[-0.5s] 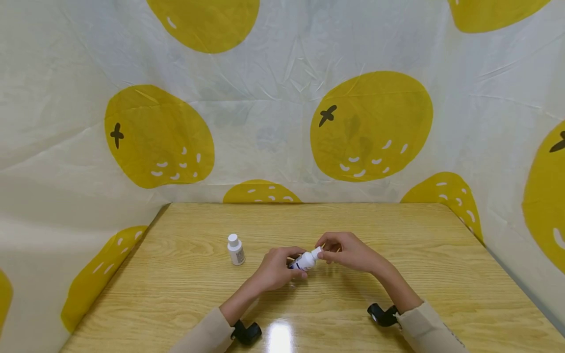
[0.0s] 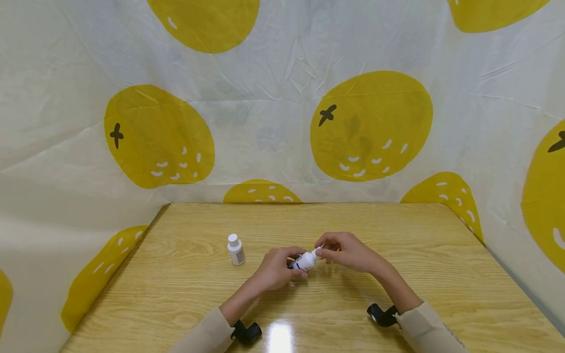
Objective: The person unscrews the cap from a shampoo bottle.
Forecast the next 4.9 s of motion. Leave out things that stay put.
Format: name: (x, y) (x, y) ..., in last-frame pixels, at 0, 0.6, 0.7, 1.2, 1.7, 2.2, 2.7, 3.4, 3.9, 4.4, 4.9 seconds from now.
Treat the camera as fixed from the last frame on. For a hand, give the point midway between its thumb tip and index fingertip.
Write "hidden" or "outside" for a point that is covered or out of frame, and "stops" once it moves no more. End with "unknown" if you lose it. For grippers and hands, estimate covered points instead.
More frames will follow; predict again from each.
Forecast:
white bottle cap: (317, 253) (317, 253) (317, 253) (317, 253) (317, 253) (318, 253) (318, 253) (318, 253) (319, 253) (321, 250) (326, 245)
right hand: (322, 255) (323, 257) (322, 256) (323, 256) (323, 254) (324, 257) (323, 253) (324, 254) (325, 255) (328, 252) (332, 248)

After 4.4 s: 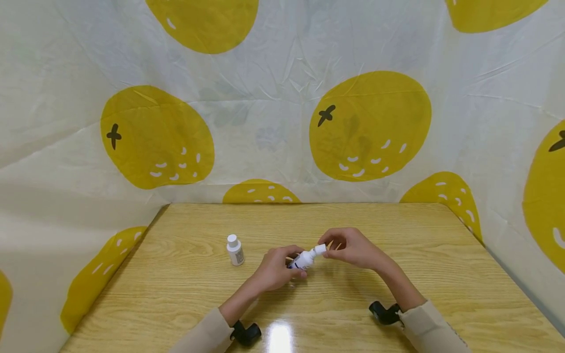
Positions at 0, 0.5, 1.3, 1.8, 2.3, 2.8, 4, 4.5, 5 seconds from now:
small white bottle with dark label: (302, 261) (301, 257) (298, 240) (301, 222) (306, 215) stops
white bottle cap: (320, 250) (325, 245) (329, 243) (328, 245) (328, 245) (329, 245) (329, 243) (332, 236) (330, 228)
left hand: (313, 266) (312, 262) (308, 238) (310, 220) (315, 213) (316, 215) (307, 222) (305, 237) (285, 255)
right hand: (327, 252) (332, 249) (335, 246) (335, 247) (334, 247) (335, 248) (336, 245) (337, 235) (335, 227)

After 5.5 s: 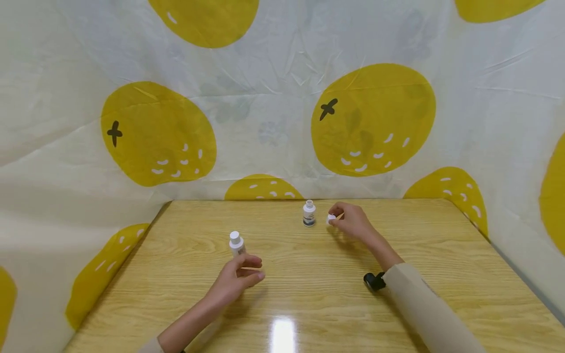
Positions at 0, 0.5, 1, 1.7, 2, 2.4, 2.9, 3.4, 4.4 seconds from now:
small white bottle with pale label: (237, 247) (237, 247) (237, 247) (239, 249) (238, 249) (238, 248) (238, 249) (248, 247) (287, 248)
white bottle cap: (235, 236) (235, 236) (235, 236) (235, 236) (235, 236) (235, 236) (235, 237) (250, 232) (294, 235)
left hand: (267, 268) (241, 270) (239, 250) (242, 249) (242, 248) (244, 247) (245, 248) (255, 245) (297, 244)
right hand: (335, 218) (334, 217) (334, 218) (334, 219) (336, 219) (343, 221) (347, 227) (346, 235) (330, 243)

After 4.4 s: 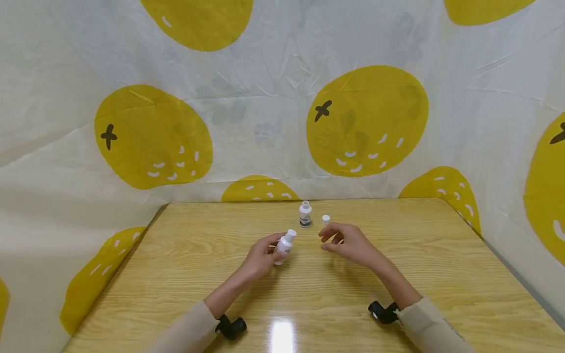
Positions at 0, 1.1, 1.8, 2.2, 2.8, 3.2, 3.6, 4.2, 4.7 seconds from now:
small white bottle with pale label: (283, 249) (302, 253) stops
white bottle cap: (290, 235) (313, 242) stops
left hand: (294, 245) (314, 252) stops
right hand: (327, 244) (315, 245) stops

